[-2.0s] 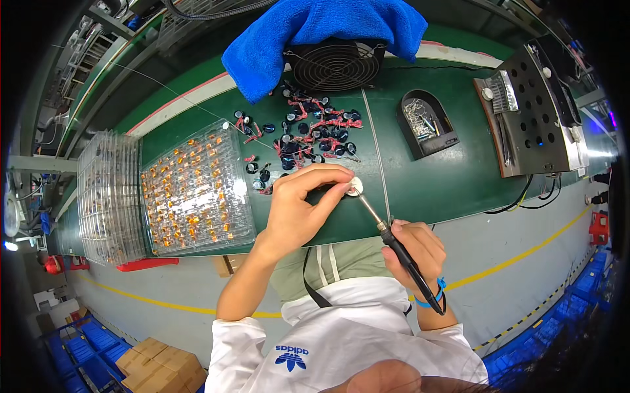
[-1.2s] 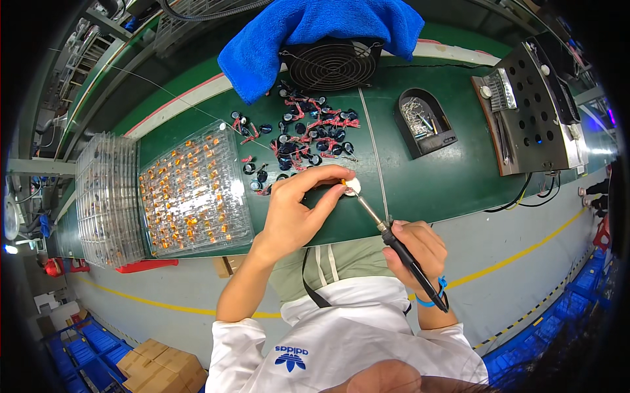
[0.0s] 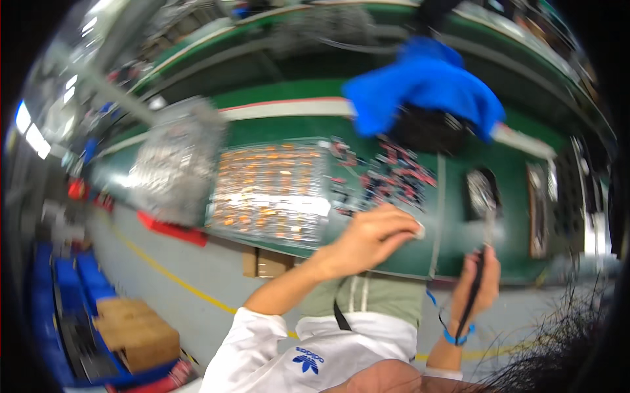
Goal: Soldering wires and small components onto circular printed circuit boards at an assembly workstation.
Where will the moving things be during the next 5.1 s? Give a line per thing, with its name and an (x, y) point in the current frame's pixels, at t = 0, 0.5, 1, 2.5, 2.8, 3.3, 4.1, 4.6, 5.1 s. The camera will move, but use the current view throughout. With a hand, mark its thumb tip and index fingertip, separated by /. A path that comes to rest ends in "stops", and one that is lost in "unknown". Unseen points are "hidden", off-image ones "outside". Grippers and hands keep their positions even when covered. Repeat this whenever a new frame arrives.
black-handled soldering iron: (480, 263) (460, 239) (457, 249) (447, 260) (439, 253) (447, 250) (451, 286) (436, 291) (443, 278)
small black disc with red wires: hidden (373, 225) (373, 225) (405, 237) stops
left hand: (407, 237)/(414, 229) (184, 116)/(184, 108) (245, 114)/(247, 107) (408, 225)/(416, 216) (406, 233)/(417, 221) (284, 149)/(292, 136) (378, 209)/(385, 194) (408, 229)/(417, 210) (404, 228)/(412, 211)
right hand: (469, 261)/(485, 246) (452, 241)/(466, 220) (445, 246)/(459, 224) (429, 255)/(438, 239) (419, 251)/(424, 238) (425, 249)/(432, 239) (429, 287)/(451, 263) (424, 289)/(441, 273) (413, 281)/(425, 261)

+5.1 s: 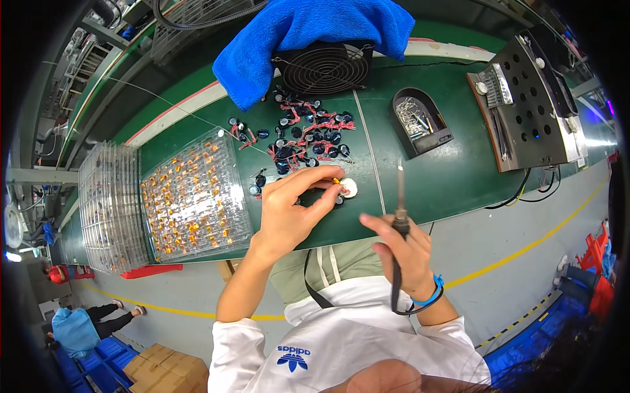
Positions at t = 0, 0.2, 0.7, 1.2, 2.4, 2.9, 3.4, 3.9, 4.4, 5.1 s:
black-handled soldering iron: (400, 231) (371, 214) (396, 249) (392, 250) (398, 246) (397, 248) (440, 208) (427, 178) (409, 187) (401, 198)
left hand: (335, 189)/(336, 168) (334, 187)/(335, 167) (339, 190)/(340, 171) (339, 191)/(340, 172) (335, 195)/(341, 171) (335, 195)/(342, 173) (340, 200)/(343, 186) (124, 175)/(117, 164) (81, 162)/(77, 159) (255, 181)/(255, 170)
right hand: (367, 243)/(370, 219) (351, 229)/(349, 207) (375, 256)/(391, 229) (380, 247)/(387, 227) (383, 247)/(394, 227) (382, 248)/(393, 228) (425, 199)/(438, 175) (415, 177)/(423, 149) (396, 180)/(403, 155) (383, 196)/(384, 177)

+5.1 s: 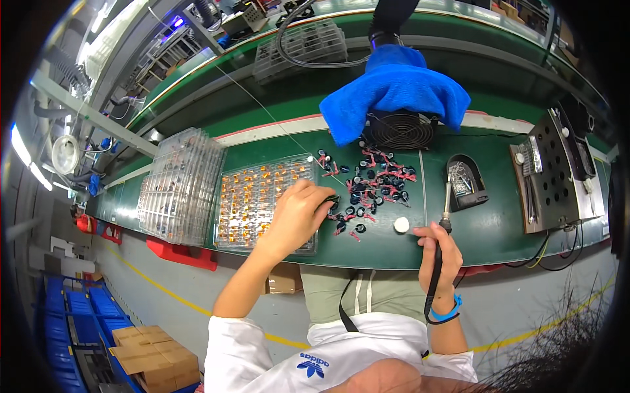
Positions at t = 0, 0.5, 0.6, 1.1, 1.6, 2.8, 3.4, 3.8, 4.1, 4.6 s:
black-handled soldering iron: (441, 241) (440, 244) (441, 244) (425, 243) (431, 240) (434, 275) stops
small black disc with red wires: (341, 227) (372, 237) (389, 235) (391, 231) (392, 227) hidden hidden hidden hidden hidden
left hand: (329, 204)/(332, 195) (367, 229)/(373, 228) (385, 230)/(390, 227) (393, 222)/(400, 203) (262, 178)/(261, 168) (393, 222)/(397, 209) stops
right hand: (427, 238)/(432, 221) (425, 243)/(427, 229) (425, 241)/(426, 234) (411, 248)/(409, 237) (415, 242)/(415, 235) (422, 281)/(436, 259) (419, 277)/(430, 258) stops

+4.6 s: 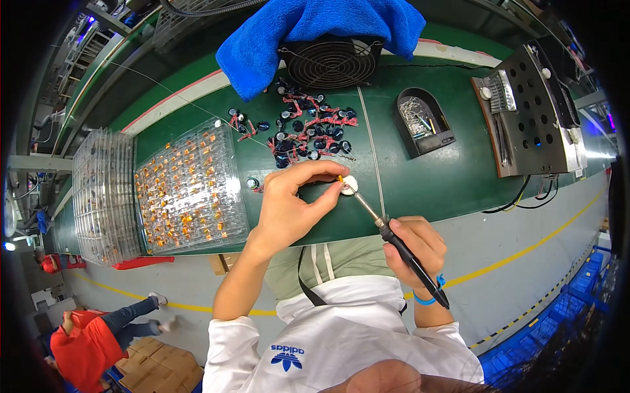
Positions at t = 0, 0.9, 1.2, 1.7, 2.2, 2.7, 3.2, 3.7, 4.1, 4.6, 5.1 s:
black-handled soldering iron: (395, 241) (419, 216) (404, 193) (393, 185) (399, 193) (400, 196) (395, 200) (390, 198) (393, 193) (393, 191) (406, 208)
small black disc with red wires: hidden hidden hidden hidden hidden (270, 176) (295, 183) (322, 191) (344, 197) (339, 199) (339, 199)
left hand: (338, 185)/(342, 167) (341, 196)/(340, 184) (151, 170)/(144, 156) (78, 159)/(73, 157) (235, 188)/(239, 173) (267, 187)/(263, 175) (329, 190)/(335, 184) (331, 198)/(341, 190) (285, 212)/(290, 202) (157, 183)/(156, 170) (260, 182)/(258, 167)
right hand: (382, 243)/(393, 223) (408, 224)/(419, 187) (395, 195)/(403, 163) (386, 195)/(397, 162) (382, 193)/(388, 164) (382, 198)/(390, 173) (374, 202)/(376, 197) (372, 198)/(372, 195) (376, 198)/(368, 188) (374, 195)/(371, 186) (381, 213)/(387, 201)

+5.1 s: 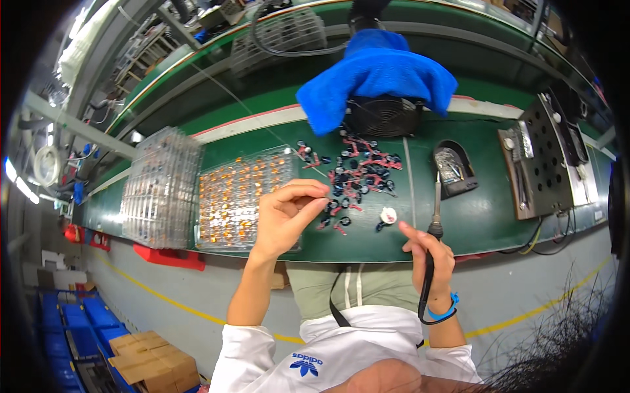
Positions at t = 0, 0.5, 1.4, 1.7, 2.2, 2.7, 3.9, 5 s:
black-handled soldering iron: (433, 239) (428, 269) (423, 271) (425, 270) (428, 269) (423, 271) (462, 223) (428, 230)
left hand: (319, 203)/(319, 191) (380, 210)/(387, 204) (381, 215)/(387, 211) (381, 217)/(387, 211) (384, 220)/(389, 211) (384, 218)/(390, 207) (297, 199)/(299, 187) (261, 187)/(264, 178)
right hand: (413, 243)/(418, 231) (416, 273)/(430, 252) (410, 273)/(423, 257) (413, 272)/(426, 255) (417, 273)/(430, 257) (410, 274)/(424, 256) (455, 216)/(464, 195) (419, 227)/(426, 205)

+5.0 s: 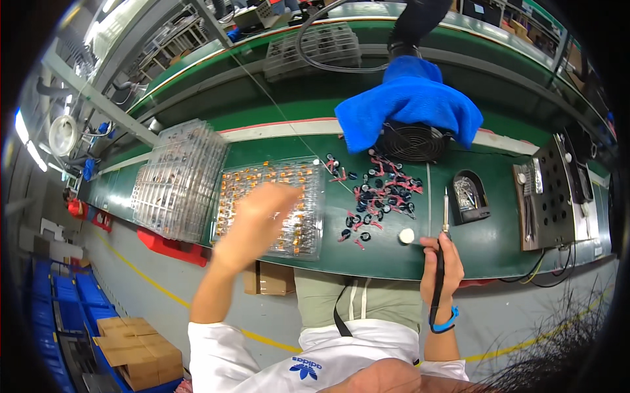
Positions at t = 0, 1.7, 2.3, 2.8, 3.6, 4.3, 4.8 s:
black-handled soldering iron: (441, 255) (412, 258) (441, 251) (438, 253) (436, 291) (427, 294) (431, 294)
small black disc with red wires: hidden (383, 248) (401, 247) stops
left hand: (289, 196)/(293, 187) (378, 237)/(385, 234) (255, 179)/(258, 171) (265, 164)/(269, 157) (394, 229)/(401, 220) (400, 238)/(406, 231) (399, 239)/(405, 232)
right hand: (432, 252)/(442, 232) (401, 257)/(399, 254) (424, 255)/(428, 246) (422, 256)/(427, 246) (424, 295)/(440, 275) (419, 295)/(431, 279) (420, 295)/(434, 280)

